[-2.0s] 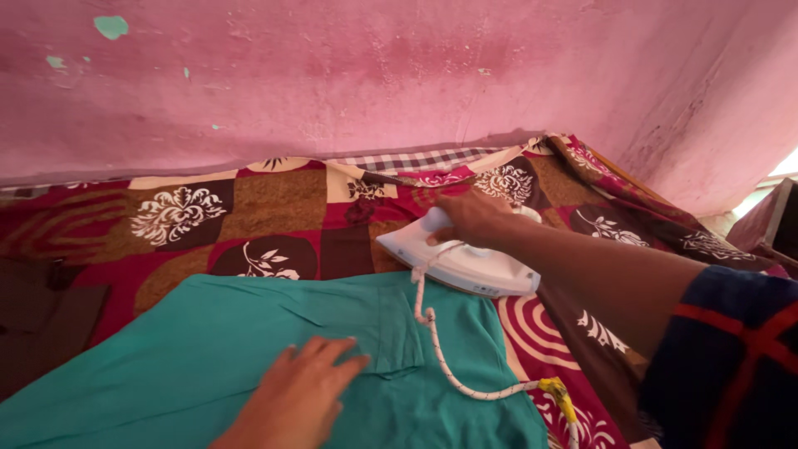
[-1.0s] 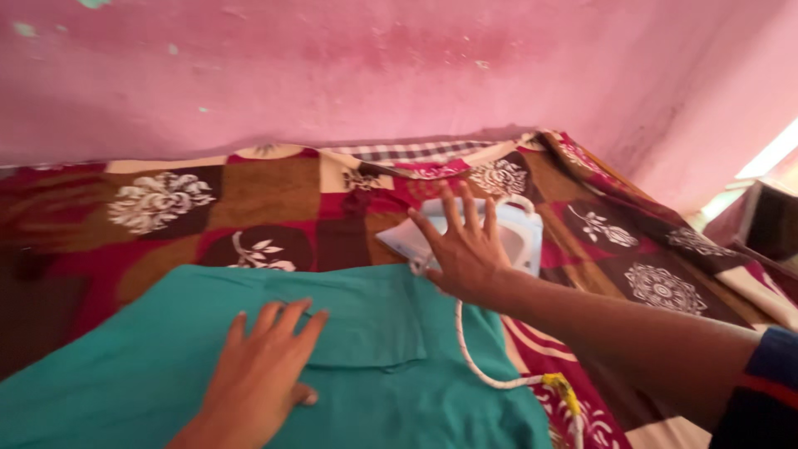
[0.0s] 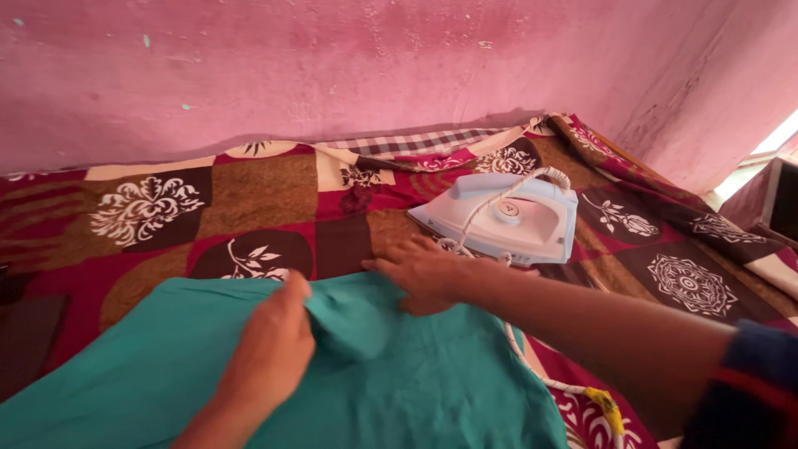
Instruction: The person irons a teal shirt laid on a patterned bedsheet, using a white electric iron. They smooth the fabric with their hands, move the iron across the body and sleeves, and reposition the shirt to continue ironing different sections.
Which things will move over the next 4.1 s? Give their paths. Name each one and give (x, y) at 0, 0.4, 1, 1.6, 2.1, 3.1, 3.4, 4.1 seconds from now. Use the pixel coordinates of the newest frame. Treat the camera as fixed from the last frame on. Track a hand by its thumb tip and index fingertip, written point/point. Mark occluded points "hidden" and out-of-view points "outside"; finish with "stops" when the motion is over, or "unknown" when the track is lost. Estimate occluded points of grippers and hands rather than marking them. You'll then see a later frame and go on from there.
teal shirt: (337, 380) (308, 425) outside (132, 401) outside outside outside (187, 429)
left hand: (303, 305)/(306, 280) (146, 414)/(107, 284) outside outside outside unknown
right hand: (409, 302)/(368, 257) (368, 319)/(376, 315) (475, 359)/(447, 294) (508, 256)/(465, 234) outside outside (444, 435)/(413, 392) (385, 312)/(403, 270)

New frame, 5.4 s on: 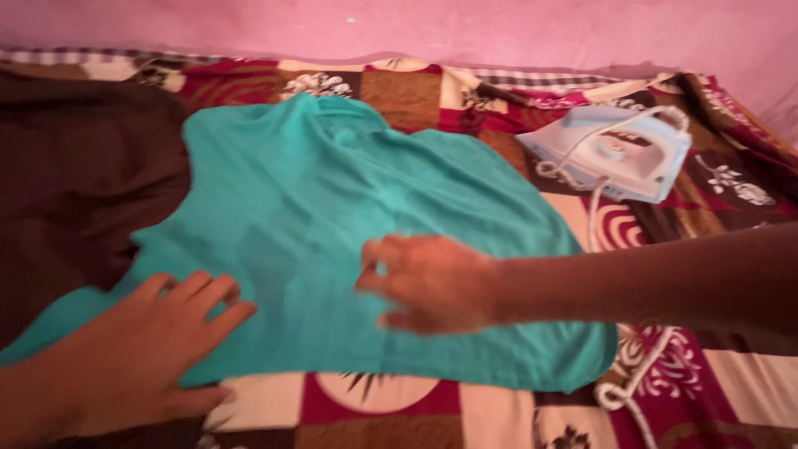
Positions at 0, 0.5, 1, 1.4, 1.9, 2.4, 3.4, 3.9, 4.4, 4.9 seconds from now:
teal shirt: (349, 243) (307, 265) (327, 269) (307, 200) (318, 203) (321, 198) (373, 220) stops
white and blue electric iron: (611, 152) (611, 152) (611, 152) (611, 152) (611, 152) (611, 152) (611, 152) (611, 152) (587, 169) (596, 154)
left hand: (218, 393)/(240, 316) (87, 412)/(174, 346) (114, 445)/(146, 388) (211, 190)/(175, 175) (244, 133)/(230, 148) (203, 106)/(213, 118) (244, 215)/(234, 174) (338, 206)/(340, 175) (454, 226)/(489, 171) (443, 233)/(496, 173)
right hand: (392, 326)/(367, 291) (338, 397)/(297, 359) (342, 403)/(312, 391) (304, 214)/(311, 188) (299, 124)/(324, 113) (343, 72)/(333, 68) (266, 236)/(279, 184) (530, 187)/(519, 136) (571, 162)/(571, 112) (604, 128)/(586, 93)

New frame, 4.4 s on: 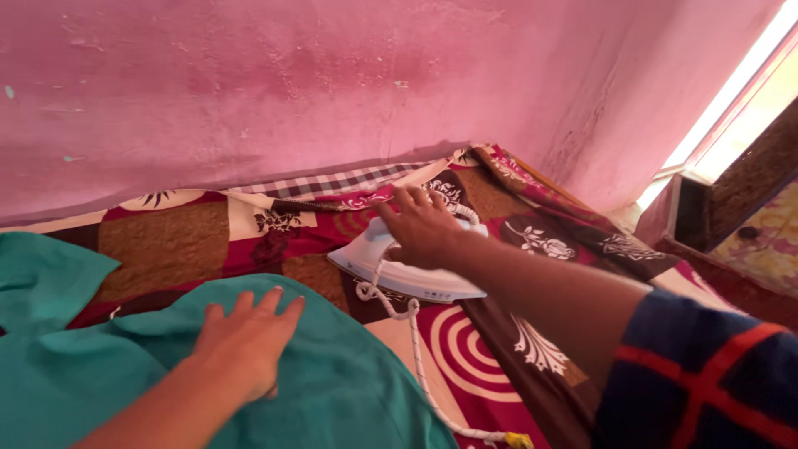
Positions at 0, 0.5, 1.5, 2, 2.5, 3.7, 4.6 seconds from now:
teal shirt: (162, 380) (162, 380) (252, 401) (200, 414) (149, 428) (190, 358) (190, 358)
white and blue electric iron: (411, 259) (421, 231) (425, 215) stops
left hand: (261, 398)/(298, 299) (251, 408)/(312, 293) (328, 253)/(327, 208) outside outside (161, 422)/(129, 372) outside/(89, 364)
right hand: (391, 261)/(375, 207) (419, 209)/(391, 178) (391, 361)/(403, 357) outside/(465, 416) outside/(509, 434) outside/(177, 390) (234, 438)/(191, 348)

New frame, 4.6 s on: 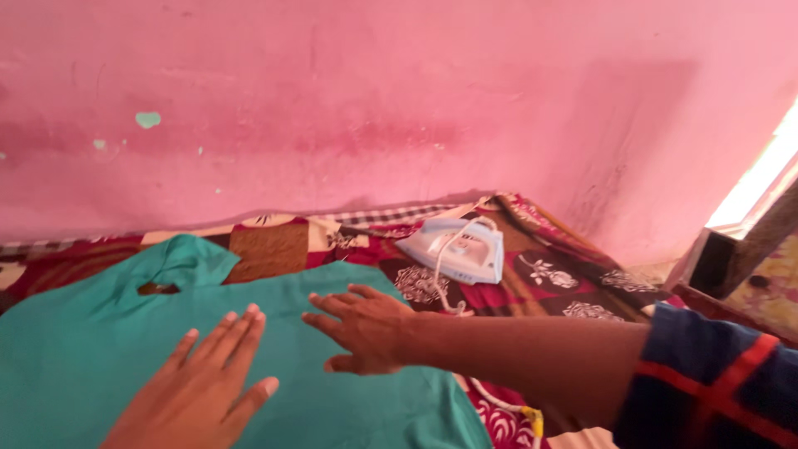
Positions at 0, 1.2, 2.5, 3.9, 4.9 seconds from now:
teal shirt: (256, 362) (256, 362) (256, 362) (256, 362) outside
white and blue electric iron: (458, 251) (464, 262) outside outside outside
left hand: (266, 387)/(253, 312) (379, 351)/(407, 304) outside outside unknown
right hand: (330, 371)/(307, 313) (465, 251)/(471, 230) outside outside outside

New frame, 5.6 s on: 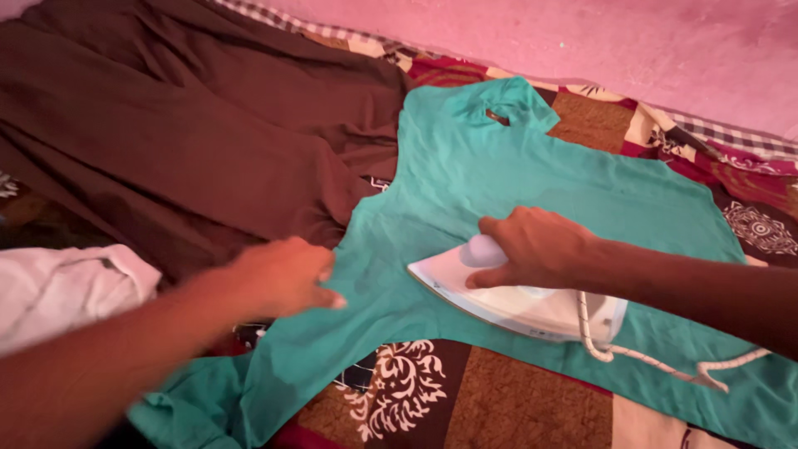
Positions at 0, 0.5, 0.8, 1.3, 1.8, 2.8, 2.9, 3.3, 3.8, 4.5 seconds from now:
teal shirt: (524, 212) (523, 218) (527, 222) (521, 216) (523, 214) (507, 209) (507, 215) (500, 202) (501, 207) (511, 197)
white and blue electric iron: (517, 289) (420, 279) (423, 280) (430, 273) (427, 275) (333, 320) (320, 327) (372, 303) (398, 302) (363, 318)
left hand: (339, 308)/(318, 281) (294, 322)/(269, 319) (268, 281)/(270, 289) (201, 378)/(239, 375) (129, 411)/(134, 415) (40, 424)/(44, 425) (42, 424)/(40, 416) (2, 442)/outside outside (78, 431)/outside
right hand: (471, 287)/(492, 244) (379, 289)/(397, 233) (383, 290)/(401, 237) (386, 287)/(401, 237) (381, 288)/(399, 237) (283, 370)/(284, 304) (267, 379)/(273, 310) (316, 348)/(314, 289) (359, 343)/(333, 292) (306, 365)/(303, 294)

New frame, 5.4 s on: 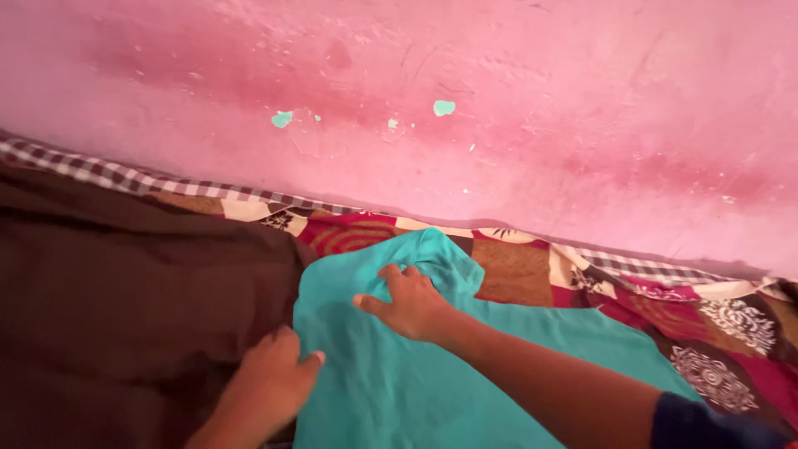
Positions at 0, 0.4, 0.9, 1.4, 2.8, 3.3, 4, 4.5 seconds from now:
teal shirt: (436, 387) (405, 389) (403, 389) (455, 419) stops
left hand: (320, 357)/(292, 351) (314, 308)/(291, 314) (305, 278)/(286, 255) (282, 282)/(256, 273) unknown
right hand: (357, 306)/(383, 275) (328, 299)/(363, 272) (338, 243)/(345, 241) (322, 289)/(342, 241) unknown

